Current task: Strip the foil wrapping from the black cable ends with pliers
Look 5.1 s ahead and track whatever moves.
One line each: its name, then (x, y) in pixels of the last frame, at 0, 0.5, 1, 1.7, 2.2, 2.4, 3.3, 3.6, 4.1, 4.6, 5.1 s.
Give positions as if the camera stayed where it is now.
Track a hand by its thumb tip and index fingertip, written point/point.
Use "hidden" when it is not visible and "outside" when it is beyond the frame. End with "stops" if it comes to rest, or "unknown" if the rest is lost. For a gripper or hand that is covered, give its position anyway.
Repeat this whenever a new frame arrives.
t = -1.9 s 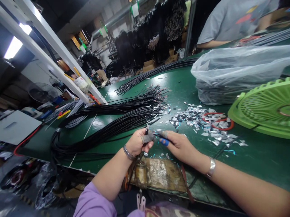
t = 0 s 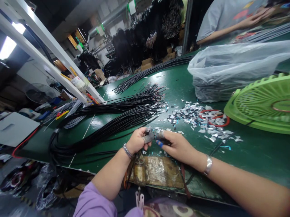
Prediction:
small black pliers with red strap: (163, 140) (164, 138) (168, 135) (172, 130) (166, 136) (166, 138) (174, 145) (182, 125) (166, 135) (169, 133) (169, 132)
left hand: (159, 137)/(152, 137) (160, 139)/(153, 138) (162, 141)/(153, 141) (156, 135)/(152, 137) (157, 134)/(151, 137) (159, 138)/(153, 139) (159, 140)/(153, 143) (152, 133)/(150, 136) (158, 135)/(152, 138) (155, 133)/(151, 137) (157, 135)/(151, 137)
right hand: (159, 141)/(162, 145) (159, 139)/(165, 143) (161, 142)/(168, 142) (161, 133)/(167, 134) (157, 137)/(160, 139) (162, 140)/(164, 144) (162, 146)/(168, 148) (166, 125)/(172, 129) (158, 137)/(161, 139) (157, 132)/(160, 140) (157, 133)/(159, 136)

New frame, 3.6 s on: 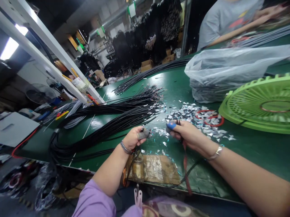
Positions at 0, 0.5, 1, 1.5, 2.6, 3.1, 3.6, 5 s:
small black pliers with red strap: (179, 125) (163, 134) (167, 132) (166, 131) (166, 133) stops
right hand: (164, 124)/(169, 129) (156, 136)/(159, 138) (155, 131)/(158, 139) (155, 132)/(157, 135) (154, 138)/(157, 138) (154, 134)/(157, 137) (153, 139)/(156, 138) (153, 136)/(156, 137)

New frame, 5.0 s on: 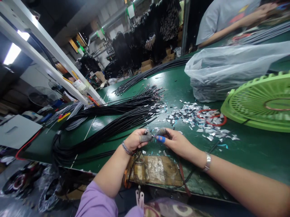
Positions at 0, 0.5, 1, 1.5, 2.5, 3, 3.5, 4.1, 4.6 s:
left hand: (154, 136)/(150, 139) (153, 136)/(150, 138) (155, 136)/(149, 135) (156, 137)/(151, 137) (157, 144)/(152, 143) (154, 137)/(151, 139) (156, 137)/(152, 138) (153, 131)/(150, 135) (157, 137)/(152, 139)
right hand: (154, 137)/(157, 138) (153, 139)/(154, 137) (154, 141)/(158, 140) (154, 136)/(157, 137) (160, 144)/(160, 144) (157, 144)/(157, 142) (156, 137)/(157, 138) (156, 133)/(156, 133) (156, 131)/(159, 136)

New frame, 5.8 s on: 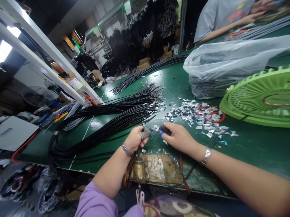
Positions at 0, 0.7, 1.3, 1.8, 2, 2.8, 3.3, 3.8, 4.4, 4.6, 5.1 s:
small black pliers with red strap: (165, 130) (160, 131) (164, 130) (168, 127) (168, 128) (168, 128) (159, 130) (159, 131) (162, 131) (165, 128) (164, 130)
left hand: (154, 130)/(148, 135) (154, 131)/(147, 133) (153, 129)/(146, 133) (156, 134)/(150, 135) (155, 133)/(150, 134) (149, 130)/(146, 132) (150, 129)/(146, 133) (153, 130)/(148, 134) (152, 130)/(147, 132) (154, 132)/(148, 133) (157, 136)/(151, 135)
right hand: (162, 132)/(167, 135) (162, 134)/(156, 134) (160, 132)/(158, 132) (156, 130)/(158, 126) (156, 131)/(158, 126) (157, 131)/(157, 125) (161, 133)/(156, 133) (164, 133)/(156, 133) (159, 133)/(158, 134) (156, 130)/(157, 131) (155, 134)/(161, 135)

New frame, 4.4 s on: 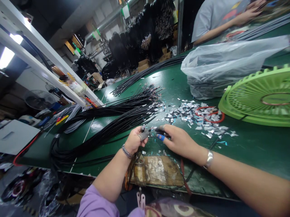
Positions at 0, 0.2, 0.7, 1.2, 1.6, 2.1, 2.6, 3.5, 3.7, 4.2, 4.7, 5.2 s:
small black pliers with red strap: (161, 132) (164, 129) (164, 132) (164, 129) (163, 131) (164, 131) (168, 129) (163, 142) (166, 142) (167, 144) (165, 144) (165, 143)
small bunch of black cables: (143, 130) (146, 130) (147, 134) (145, 131) (146, 131) (148, 134) (145, 130) (148, 143) (144, 143) outside outside outside
left hand: (152, 131)/(147, 134) (154, 133)/(148, 135) (157, 137)/(151, 137) (151, 132)/(148, 135) (154, 133)/(149, 135) (156, 137)/(151, 138) (152, 131)/(148, 134) (157, 150)/(152, 150) (156, 150)/(150, 148) outside outside outside
right hand: (159, 134)/(158, 135) (156, 132)/(157, 132) (154, 136)/(161, 137) (158, 131)/(156, 132) (153, 134)/(151, 133) (158, 134)/(161, 137) (155, 132)/(158, 134) (160, 150)/(160, 149) (158, 150)/(164, 148) (158, 153)/(161, 152) (158, 149)/(157, 152) (157, 151)/(156, 149)

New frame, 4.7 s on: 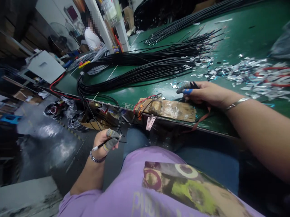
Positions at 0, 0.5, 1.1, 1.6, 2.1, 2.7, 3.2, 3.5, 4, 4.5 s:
small black pliers with red strap: (194, 87) (194, 86) (195, 88) (196, 86) (197, 85) (196, 85) (196, 86) (193, 86) (193, 87) (171, 135)
small bunch of black cables: (108, 140) (126, 140) (129, 127) (134, 129) (127, 124) (115, 111) (118, 124) (128, 130) (139, 136) (143, 134)
left hand: (117, 140)/(117, 140) (135, 143)/(132, 140) (134, 127)/(134, 129) (147, 123)/(148, 119) (127, 127)/(127, 124) (117, 113)/(115, 111) (118, 126)/(119, 121) (131, 131)/(133, 125) (151, 147)/(147, 133) (150, 139)/(147, 129)
right hand: (181, 93)/(180, 94) (179, 94)/(179, 93) (177, 93)/(181, 93) (182, 93)/(182, 92) (184, 92)/(181, 91) (184, 92)/(181, 92) (179, 93)/(178, 93) (177, 95)/(179, 94) (183, 94)/(180, 94) (160, 137)/(161, 141)

